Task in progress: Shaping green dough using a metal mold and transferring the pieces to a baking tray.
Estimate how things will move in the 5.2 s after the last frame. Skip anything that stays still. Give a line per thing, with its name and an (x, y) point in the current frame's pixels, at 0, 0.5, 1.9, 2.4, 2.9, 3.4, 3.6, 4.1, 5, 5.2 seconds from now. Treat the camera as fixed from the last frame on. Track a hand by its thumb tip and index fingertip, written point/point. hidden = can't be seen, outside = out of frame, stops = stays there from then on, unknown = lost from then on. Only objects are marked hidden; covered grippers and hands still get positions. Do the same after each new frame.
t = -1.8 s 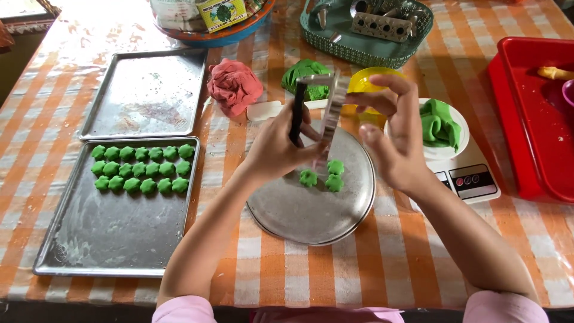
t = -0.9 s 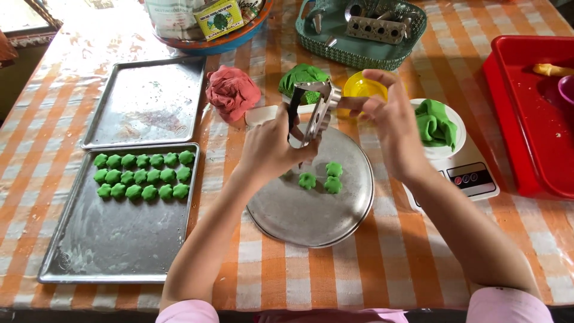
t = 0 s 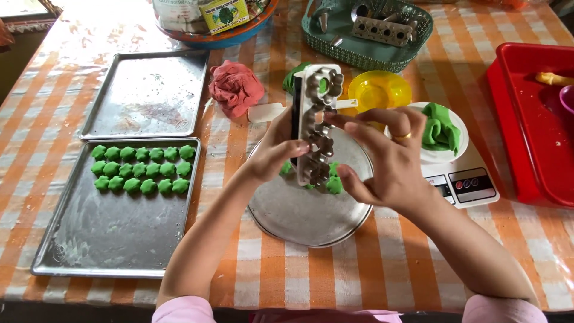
metal flower mold with black handle: (316, 124) (307, 118) (317, 122) (316, 131) (296, 119) (295, 130) (296, 130) (287, 127) (274, 129) (274, 129)
green dough flower: (309, 186) (309, 186) (309, 186) (309, 186) (309, 186) (309, 186) (309, 186) (311, 183) (291, 136) (220, 125)
left hand: (308, 152)/(318, 136) (303, 130)/(320, 113) (318, 138)/(320, 125) (315, 144)/(319, 134) (295, 143)/(275, 127) (280, 145)/(278, 123) (293, 144)/(280, 121) (295, 138)/(282, 119) (293, 152)/(294, 136) (225, 143)/(223, 112)
right hand: (342, 166)/(350, 127) (364, 154)/(356, 110) (338, 159)/(336, 115) (340, 149)/(335, 132) (362, 118)/(364, 111) (319, 173)/(323, 164) (309, 187)/(312, 167) (310, 199)/(311, 174) (316, 153)/(321, 134) (315, 178)/(321, 151)

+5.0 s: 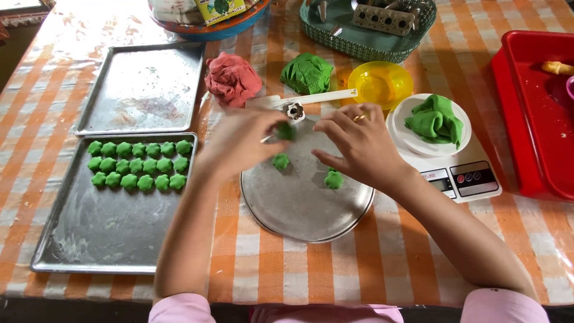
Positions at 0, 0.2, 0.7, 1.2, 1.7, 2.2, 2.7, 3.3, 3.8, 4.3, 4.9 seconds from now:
green dough flower: (285, 131) (212, 120) (99, 181) (81, 174) (84, 177) (80, 176) stops
green dough flower: (280, 161) (280, 161) (280, 161) (280, 161) (280, 161) (281, 176) (258, 213) (161, 189) (172, 202) stops
green dough flower: (334, 179) (334, 179) (334, 179) (334, 179) (334, 179) (334, 179) (334, 179) (334, 179) (331, 179) (334, 183) (261, 216)
green dough flower: (332, 164) (332, 164) (332, 164) (332, 164) (332, 164) (332, 164) (332, 164) (332, 164) (330, 165) (332, 174) (280, 208)
left hand: (289, 147)/(290, 130) (218, 138)/(216, 106) (109, 189)/(95, 174) (86, 175)/(75, 171) (70, 175)/(61, 166) (174, 169)/(168, 145) (260, 226)/(270, 203) (168, 202)/(167, 186) (176, 203)/(166, 190) (177, 180)/(176, 171) (270, 236)/(270, 225)
right hand: (312, 148)/(317, 128) (313, 173)/(318, 145) (298, 186)/(295, 163) (295, 185)/(295, 162) (287, 182)/(287, 145) (284, 186)/(277, 171) (264, 223)/(261, 224) (316, 175)/(325, 148) (321, 194)/(330, 161) (333, 199)/(324, 171) (270, 221)/(263, 218)

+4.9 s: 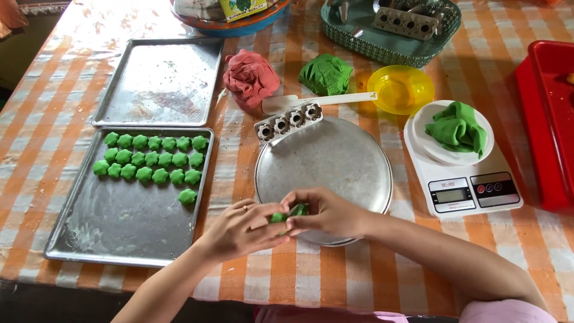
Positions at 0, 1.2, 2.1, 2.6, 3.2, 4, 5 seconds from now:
green dough flower: (279, 217) (170, 192) stops
green dough flower: (298, 211) (328, 173) (312, 179) (238, 182) (147, 186) (156, 191) (156, 191)
left hand: (286, 238)/(287, 227) (170, 193)/(170, 187) (252, 200)/(256, 191) (281, 227)/(282, 219) (157, 197)/(156, 180) (81, 184)/(78, 172) (106, 149)/(101, 146)
right hand: (287, 224)/(279, 219) (303, 175)/(313, 180) (319, 191)/(301, 174) (289, 232)/(276, 222) (303, 187)/(300, 179) stops

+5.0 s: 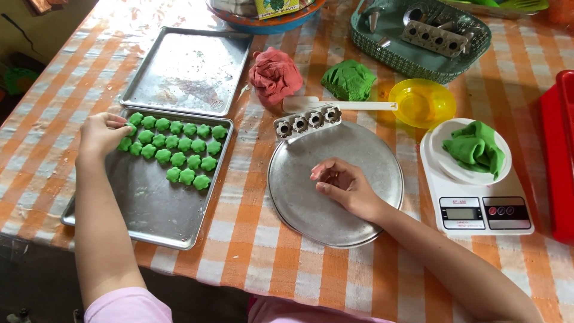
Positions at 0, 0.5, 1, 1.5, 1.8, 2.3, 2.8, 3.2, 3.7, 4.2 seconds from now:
folded lump of green dough: (474, 148) (474, 148) (474, 148) (474, 148) (474, 148) (453, 138) (457, 129) (486, 122) (359, 205) (371, 229)
left hand: (131, 128)/(126, 125) (129, 132)/(129, 128) (134, 139)/(131, 130) (128, 129)/(130, 121) (224, 123)/(226, 112) (383, 175)/(375, 157) (365, 167)/(351, 165) (420, 193)/(426, 166) (384, 218)/(354, 221) (346, 177)/(373, 203)
right hand: (318, 185)/(315, 177) (318, 184)/(315, 179) (318, 185)/(316, 178) (318, 182)/(317, 178) (316, 187)/(319, 184) (435, 125)/(471, 111) (457, 116)/(466, 125) (514, 81)/(495, 94) (442, 199)/(348, 175) (436, 256)/(372, 184)

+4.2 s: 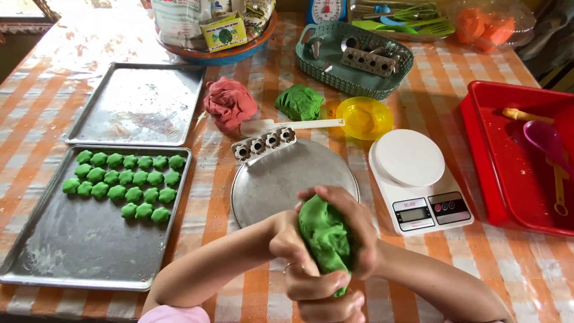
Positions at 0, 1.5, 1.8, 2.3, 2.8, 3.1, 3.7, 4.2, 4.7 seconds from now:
folded lump of green dough: (325, 238) (326, 165) (349, 159) (366, 153) (342, 168) (336, 179) (325, 173) (313, 175) (291, 205)
left hand: (301, 192)/(326, 213) (327, 144)/(321, 131) (345, 168)/(333, 147) (356, 177)/(344, 170) (318, 133)/(333, 138) (325, 146)/(350, 167) (321, 192)/(317, 145) (307, 137)/(293, 126) (294, 128)/(278, 128)
right hand: (375, 253)/(317, 195) (327, 170)/(325, 179) (356, 164)/(354, 149) (372, 131)/(384, 153) (360, 158)/(364, 134) (345, 144)/(347, 129) (309, 202)/(325, 168) (303, 185)/(316, 172) (280, 192)/(280, 175)

